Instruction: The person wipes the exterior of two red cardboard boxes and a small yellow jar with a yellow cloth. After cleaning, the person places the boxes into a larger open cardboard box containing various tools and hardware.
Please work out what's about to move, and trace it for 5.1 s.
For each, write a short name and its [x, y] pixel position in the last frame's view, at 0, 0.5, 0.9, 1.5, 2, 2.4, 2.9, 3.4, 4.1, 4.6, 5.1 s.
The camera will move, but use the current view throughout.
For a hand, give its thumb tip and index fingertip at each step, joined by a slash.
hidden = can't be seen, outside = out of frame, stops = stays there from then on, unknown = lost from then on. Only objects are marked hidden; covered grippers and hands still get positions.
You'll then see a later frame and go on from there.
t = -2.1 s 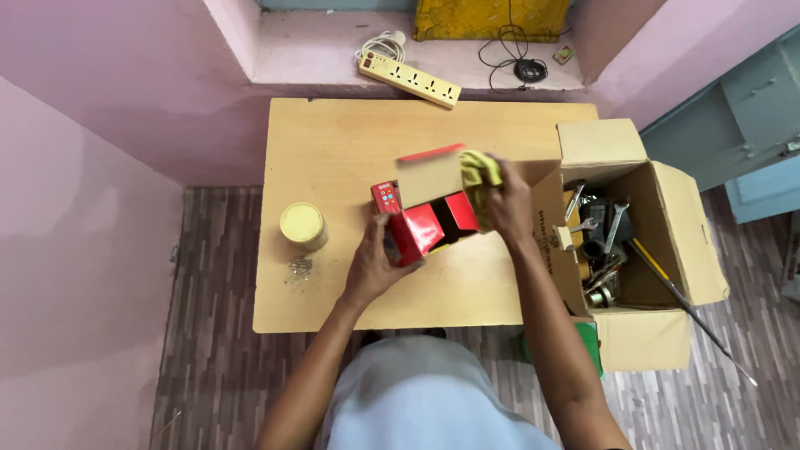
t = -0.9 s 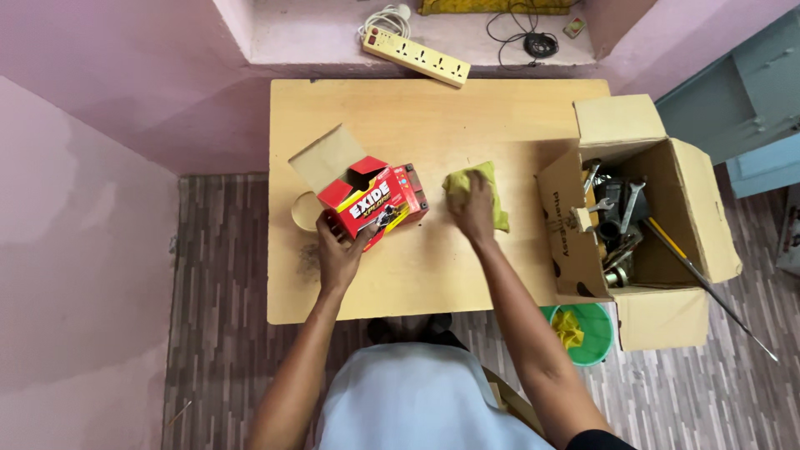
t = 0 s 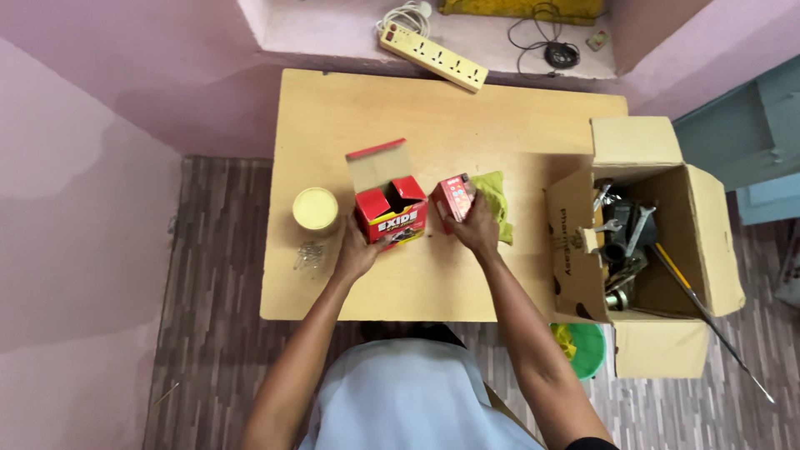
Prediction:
red Exide cardboard box: [391, 210] [420, 194] [438, 187] [436, 191] [429, 194] [417, 200] [421, 204] [415, 207] [437, 196] stops
small red battery: [454, 199] [470, 192] [484, 195] [484, 195] [484, 195] [484, 195] [484, 195] [465, 197] [495, 192] [496, 182] [457, 168]
left hand: [390, 237]/[361, 206] [411, 230]/[375, 189] [422, 222]/[375, 186] [417, 208]/[393, 183] [386, 200]/[393, 170] [373, 213]/[386, 178] [393, 208]/[389, 182] [404, 212]/[392, 179] [490, 252]/[470, 188] [483, 224]/[470, 169] [438, 205]/[413, 145]
right hand: [446, 219]/[477, 190] [450, 204]/[476, 175] [429, 205]/[451, 180] [453, 196]/[459, 196] [458, 197]/[474, 177] [437, 201]/[449, 187] [446, 207]/[449, 185] [451, 209]/[488, 188] [497, 192]/[510, 201] [499, 205]/[530, 146] [458, 200]/[457, 151]

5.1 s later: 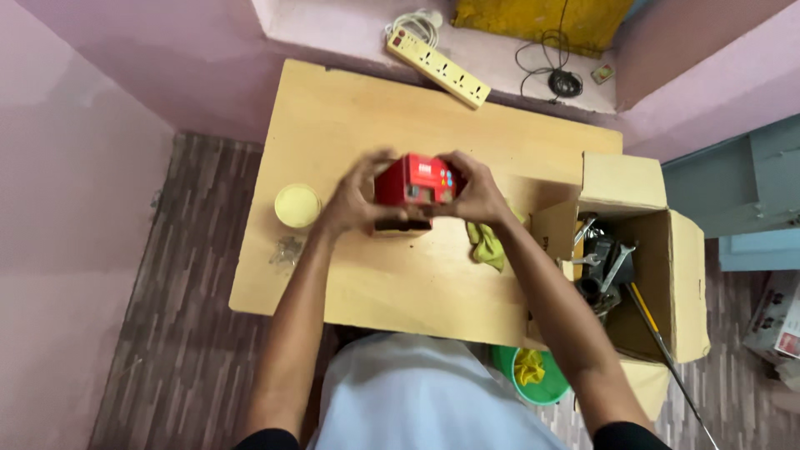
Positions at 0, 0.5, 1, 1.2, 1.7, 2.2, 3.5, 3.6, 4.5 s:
small red battery: [416, 183] [391, 178] [410, 210] [407, 215] [398, 220] [402, 223] stops
left hand: [404, 216]/[390, 151] [366, 202]/[353, 191] [362, 207]/[355, 202] [363, 208]/[355, 204] [363, 211]/[357, 209] [395, 242]/[397, 201] [395, 232]/[397, 206] [395, 235]/[396, 210] [396, 235]/[392, 216]
right hand: [426, 213]/[433, 164] [395, 201]/[416, 162] [415, 232]/[427, 191] [412, 235]/[422, 192] [404, 239]/[409, 202] [404, 246]/[407, 205] [411, 248]/[410, 208] stops

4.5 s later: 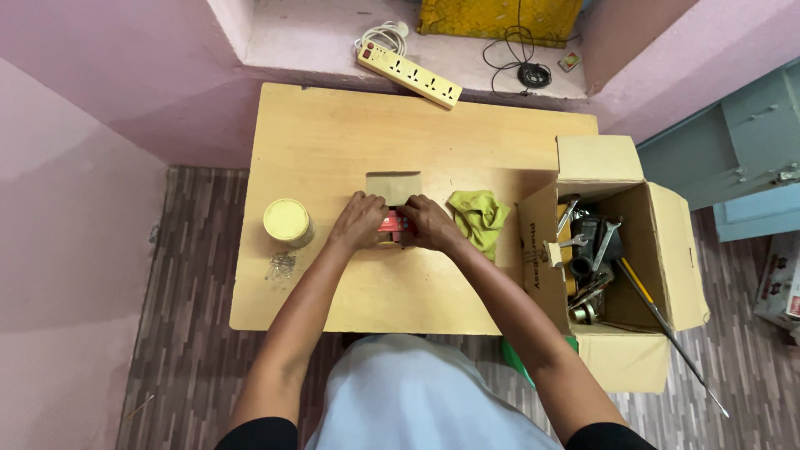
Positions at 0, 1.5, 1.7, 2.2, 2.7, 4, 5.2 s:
left hand: [386, 235]/[381, 217] [382, 230]/[363, 192] [385, 228]/[353, 186] [370, 240]/[365, 217] [369, 239]/[365, 226] [373, 246]/[363, 223] [400, 221]/[376, 210]
right hand: [401, 242]/[396, 210] [420, 217]/[418, 152] [418, 216]/[410, 168] [403, 237]/[400, 217] [410, 237]/[399, 219] [406, 268]/[401, 229] [476, 221]/[485, 215]

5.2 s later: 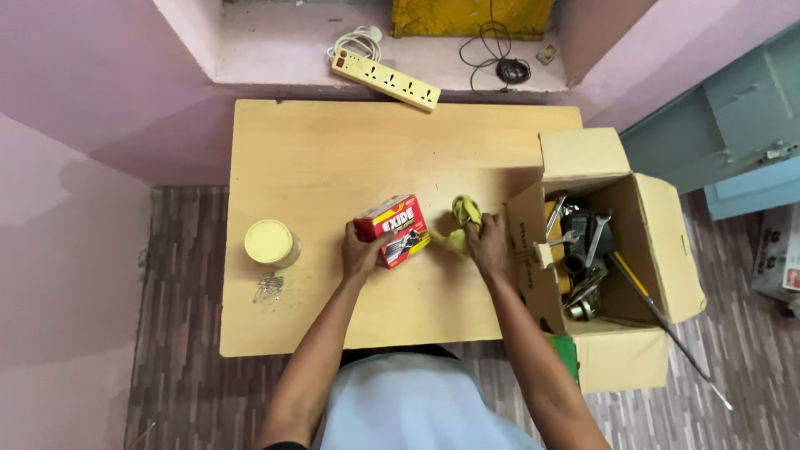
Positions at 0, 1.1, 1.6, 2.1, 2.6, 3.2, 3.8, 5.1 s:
red Exide cardboard box: [395, 230] [428, 242] [445, 243] [458, 255] [467, 262] [448, 237] [436, 222] [373, 258]
yellow cloth: [462, 222] [498, 214] [515, 214] [449, 222] [479, 234] [500, 195] [506, 217] [383, 229]
left hand: [393, 233]/[368, 222] [426, 235]/[408, 224] [413, 239]/[427, 226] [421, 245]/[439, 231] [443, 249]/[444, 231] [411, 234]/[423, 214] [392, 222]/[411, 202] [352, 244]/[376, 234]
right hand: [470, 225]/[479, 217] [452, 225]/[448, 194] [482, 207]/[465, 188] [451, 206]/[444, 208] [454, 213]/[450, 219] [482, 185]/[457, 182] [476, 194]/[448, 192] [404, 236]/[414, 197]

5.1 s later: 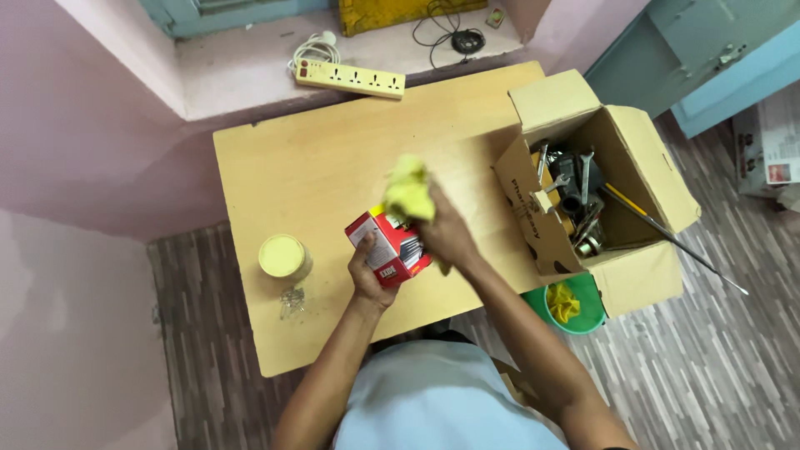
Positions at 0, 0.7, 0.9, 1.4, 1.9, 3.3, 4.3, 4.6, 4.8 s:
red Exide cardboard box: [390, 245] [402, 233] [436, 214] [458, 206] [442, 193] [452, 219] [633, 169] [611, 165] [586, 158]
yellow cloth: [410, 190] [416, 204] [472, 209] [484, 185] [470, 177] [432, 176] [442, 192] stops
left hand: [368, 235]/[386, 223] [375, 217]/[405, 200] [389, 204]/[425, 188] [451, 184]/[450, 183] [417, 181]/[435, 168] [417, 204]/[427, 188] [598, 151]/[576, 114] [559, 154]/[545, 124] [547, 160]/[538, 132]
right hand: [415, 215]/[416, 176] [437, 229]/[442, 190] [482, 188]/[458, 183] [499, 182]/[485, 172] [487, 196]/[502, 155] [476, 170]/[443, 169] [627, 181]/[664, 161] [603, 170]/[638, 159] [575, 162]/[609, 155]

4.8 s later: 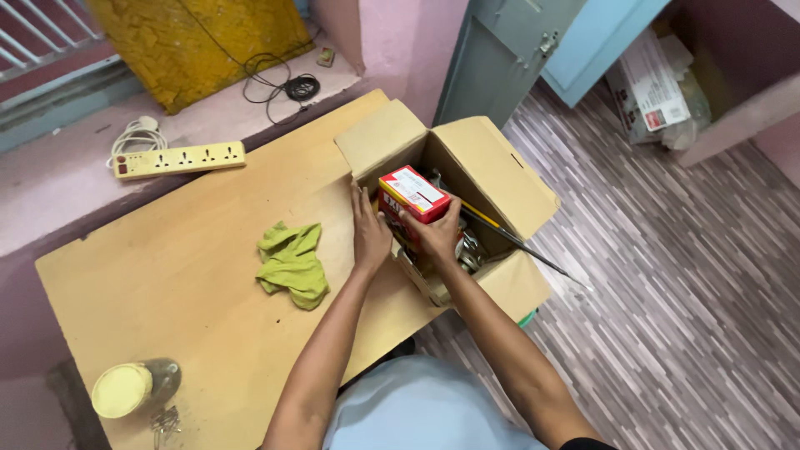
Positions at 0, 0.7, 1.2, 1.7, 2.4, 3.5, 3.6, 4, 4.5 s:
red Exide cardboard box: [414, 204] [400, 197] [395, 201] [392, 204] [395, 208] [431, 265] [436, 270] [441, 276] [441, 276]
long dark metal rod: [520, 245] [520, 245] [520, 245] [520, 245] [520, 245] [520, 245] [520, 245] [520, 245] [500, 224]
left hand: [380, 212]/[362, 187] [382, 209]/[367, 184] [418, 223]/[360, 184] [415, 232]/[358, 189] [406, 242]/[366, 189] [395, 228]/[366, 191] [392, 227]/[363, 190] stops
right hand: [402, 212]/[437, 194] [393, 222]/[423, 182] [415, 243]/[430, 200] [418, 252]/[437, 212] [383, 225]/[405, 167] [431, 296]/[445, 232] [439, 301]/[448, 243] [441, 208]/[447, 183] [438, 168]/[439, 161]

